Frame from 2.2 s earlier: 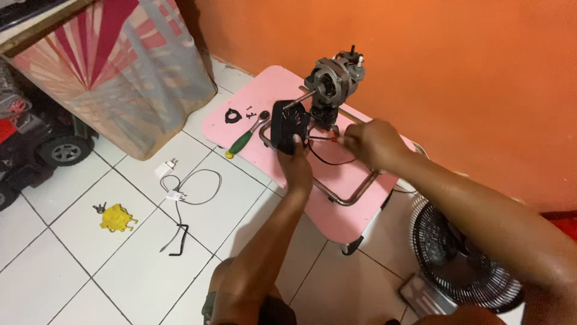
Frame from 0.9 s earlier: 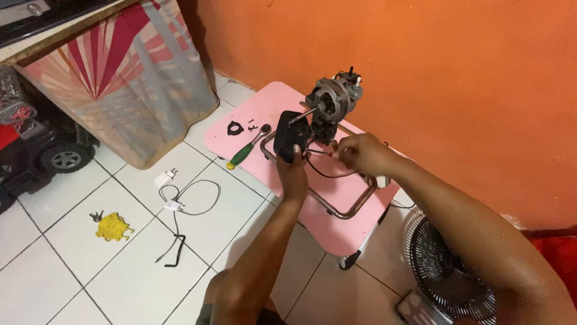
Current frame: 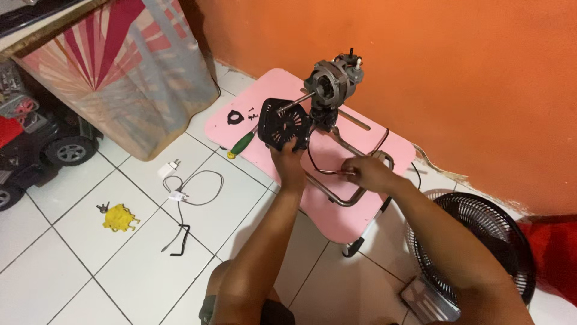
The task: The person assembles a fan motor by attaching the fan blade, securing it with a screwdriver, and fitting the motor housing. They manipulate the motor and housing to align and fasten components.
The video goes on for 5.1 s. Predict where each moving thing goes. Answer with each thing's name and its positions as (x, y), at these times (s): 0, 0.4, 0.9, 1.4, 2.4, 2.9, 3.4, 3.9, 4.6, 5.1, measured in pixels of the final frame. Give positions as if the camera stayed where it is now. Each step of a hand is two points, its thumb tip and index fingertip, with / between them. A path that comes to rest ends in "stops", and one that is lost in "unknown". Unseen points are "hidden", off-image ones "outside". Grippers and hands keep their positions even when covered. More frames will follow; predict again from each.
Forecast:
black plastic front motor cover: (284, 125) (289, 130) (293, 136) (277, 124) (275, 113) (273, 109) (270, 121) (275, 123) (267, 106) (290, 93)
red-handled screwdriver: (343, 172) (347, 146) hidden hidden hidden hidden hidden (336, 168) stops
black power cord: (317, 167) (317, 167) (329, 163) (325, 154) (319, 139) (319, 138) (318, 134) (340, 137) (332, 132) (334, 142)
left hand: (292, 140)/(281, 127) (303, 149)/(283, 130) (311, 154)/(309, 144) (307, 133)/(270, 113) (298, 134)/(259, 99) (305, 129)/(256, 99) (288, 130)/(251, 112) (292, 137)/(261, 114) (296, 126)/(249, 100) (315, 123)/(270, 82)
right hand: (343, 179)/(344, 173) (355, 159)/(354, 154) (331, 167)/(334, 166) (313, 158)/(309, 137) (313, 137)/(307, 132) (314, 137)/(306, 131) (322, 139)/(319, 126) (362, 117)/(362, 115) (337, 115)/(336, 116) (338, 120)/(340, 119)

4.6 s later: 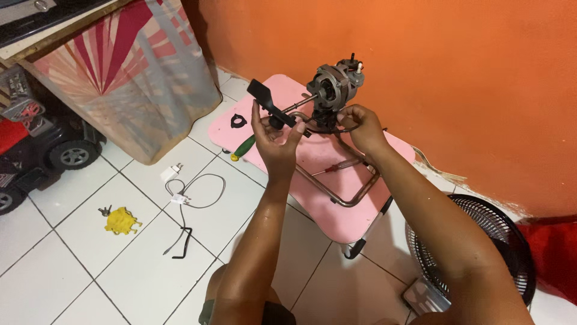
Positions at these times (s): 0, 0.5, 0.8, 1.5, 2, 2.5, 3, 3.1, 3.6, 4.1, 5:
black plastic front motor cover: (272, 107) (295, 94) (306, 91) (310, 88) (303, 89) (311, 86) (318, 85) (319, 86) (313, 90) (320, 95) (320, 95)
black power cord: (335, 132) (339, 140) (349, 137) (370, 139) (374, 143) (380, 137) (363, 137) (363, 137) (373, 140) (247, 216) (247, 216)
left hand: (300, 126)/(256, 101) (319, 123)/(276, 83) (325, 122)/(283, 81) (322, 118)/(269, 98) (313, 118)/(270, 98) (329, 116)/(272, 94) (333, 112)/(299, 89) (335, 110)/(302, 89) (331, 120)/(297, 92) (381, 167)/(375, 163) (337, 170)/(328, 152)
right hand: (340, 117)/(339, 118) (340, 122)/(343, 121) (350, 126)/(355, 121) (360, 151)/(364, 126) (350, 154)/(352, 122) (340, 145)/(336, 127) (341, 142)/(334, 134) (341, 142)/(334, 134) (353, 134)/(347, 125) (415, 132)/(411, 125) (360, 124)/(350, 107)

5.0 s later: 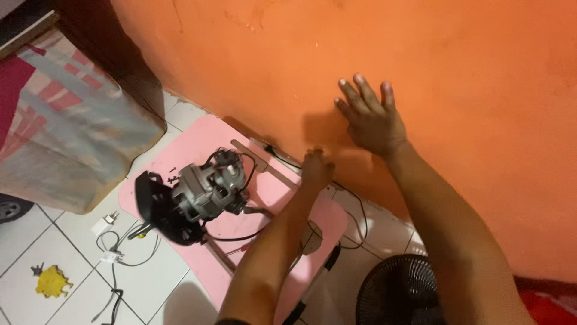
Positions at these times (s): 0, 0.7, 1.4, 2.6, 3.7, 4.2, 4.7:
black cylindrical motor housing: hidden hidden hidden hidden (217, 185) (194, 58) outside
left hand: (330, 162)/(319, 145) (303, 153)/(298, 150) (341, 189)/(347, 181) (268, 193)/(267, 180) (175, 184)/(209, 171) (142, 69)/(194, 58) (199, 3)/(214, 13)
right hand: (353, 112)/(341, 94) (306, 132)/(299, 108) (340, 146)/(334, 131) (302, 202)/(303, 197) (241, 183)/(234, 173) (230, 67)/(244, 23) outside

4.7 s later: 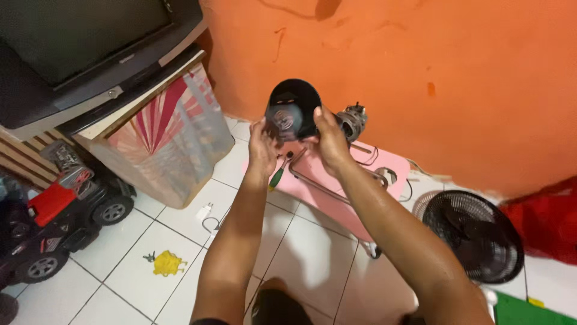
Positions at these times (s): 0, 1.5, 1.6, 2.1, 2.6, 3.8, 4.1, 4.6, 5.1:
black cylindrical motor housing: (294, 110) (368, 91) (365, 94) (354, 112) (349, 119) (347, 121) (346, 123) stops
left hand: (260, 116)/(266, 117) (349, 153)/(323, 114) (349, 151)/(320, 115) (350, 151)/(321, 114) (350, 153)/(323, 114) (349, 149)/(317, 116) stops
right hand: (317, 108)/(307, 103) (372, 88)/(390, 79) (367, 92)/(386, 80) (360, 104)/(371, 99) (357, 108)/(364, 108) (356, 115)/(360, 107) (357, 113)/(357, 111) (363, 110)/(356, 118) (364, 112)/(356, 118)

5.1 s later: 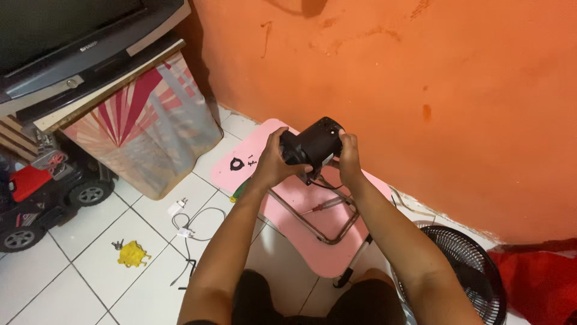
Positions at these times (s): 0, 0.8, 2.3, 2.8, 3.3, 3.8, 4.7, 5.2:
left hand: (309, 172)/(286, 127) (309, 170)/(285, 127) (304, 170)/(281, 124) (308, 174)/(285, 126) (305, 181)/(281, 128) (307, 178)/(276, 128) (304, 176)/(274, 130) (312, 172)/(280, 127)

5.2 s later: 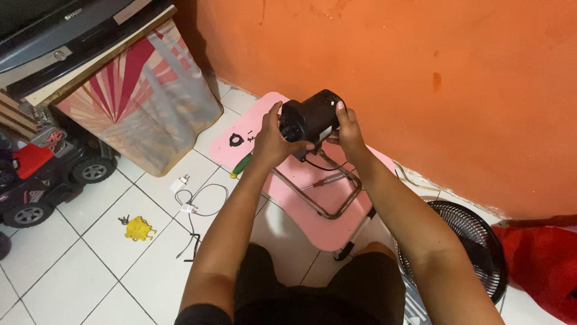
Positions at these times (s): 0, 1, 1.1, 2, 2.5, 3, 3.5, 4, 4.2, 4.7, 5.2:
black plastic front motor cover: (291, 124) (290, 123) (290, 121) (290, 124) (282, 128) (282, 130) (282, 130) (283, 130) (282, 130) (283, 130) (287, 127)
black power cord: (328, 169) (328, 169) (328, 169) (318, 164) (313, 166) (312, 166) (309, 164) stops
left hand: (313, 149)/(278, 102) (307, 142)/(278, 103) (306, 141)/(278, 104) (304, 139)/(278, 107) (284, 146)/(280, 106) (280, 146)/(279, 106) (281, 148)/(280, 105) (285, 153)/(280, 107) (283, 152)/(280, 106) (285, 154)/(280, 107) (292, 155)/(280, 107)
right hand: (342, 103)/(333, 111) (341, 114)/(347, 108) (342, 119)/(354, 112) (313, 165)/(311, 167) (308, 169)/(303, 162) (301, 167)/(298, 160) (300, 165)/(295, 165) stops

